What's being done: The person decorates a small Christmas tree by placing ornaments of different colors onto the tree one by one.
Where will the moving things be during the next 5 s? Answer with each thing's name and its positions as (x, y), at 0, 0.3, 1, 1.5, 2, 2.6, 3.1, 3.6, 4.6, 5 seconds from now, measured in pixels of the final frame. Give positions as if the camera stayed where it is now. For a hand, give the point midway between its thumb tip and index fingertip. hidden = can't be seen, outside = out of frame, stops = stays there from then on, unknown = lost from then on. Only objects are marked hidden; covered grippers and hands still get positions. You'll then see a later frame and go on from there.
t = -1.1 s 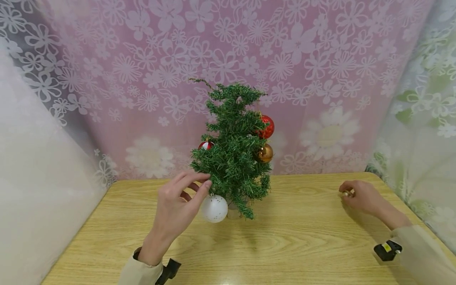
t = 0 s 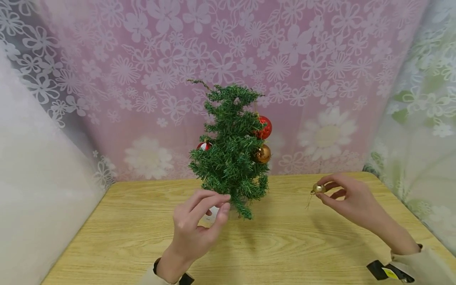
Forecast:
small gold ball ornament: (318, 189) (310, 193) (293, 204) (288, 212) (293, 215) (294, 226) (276, 219) (259, 212) (241, 176) (241, 175)
left hand: (232, 202) (253, 210) (276, 223) (280, 222) (269, 215) (270, 216) (264, 210) (252, 197) (238, 154) (238, 154)
right hand: (322, 191) (314, 197) (297, 208) (294, 219) (293, 222) (283, 225) (276, 221) (266, 202) (251, 157) (251, 161)

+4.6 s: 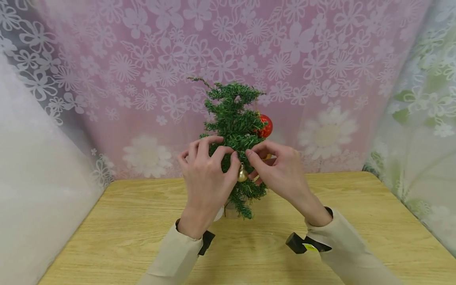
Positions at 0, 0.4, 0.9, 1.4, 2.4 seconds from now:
left hand: (239, 153) (238, 153) (238, 149) (243, 151) (209, 194)
right hand: (251, 157) (252, 160) (249, 163) (255, 164) (292, 187)

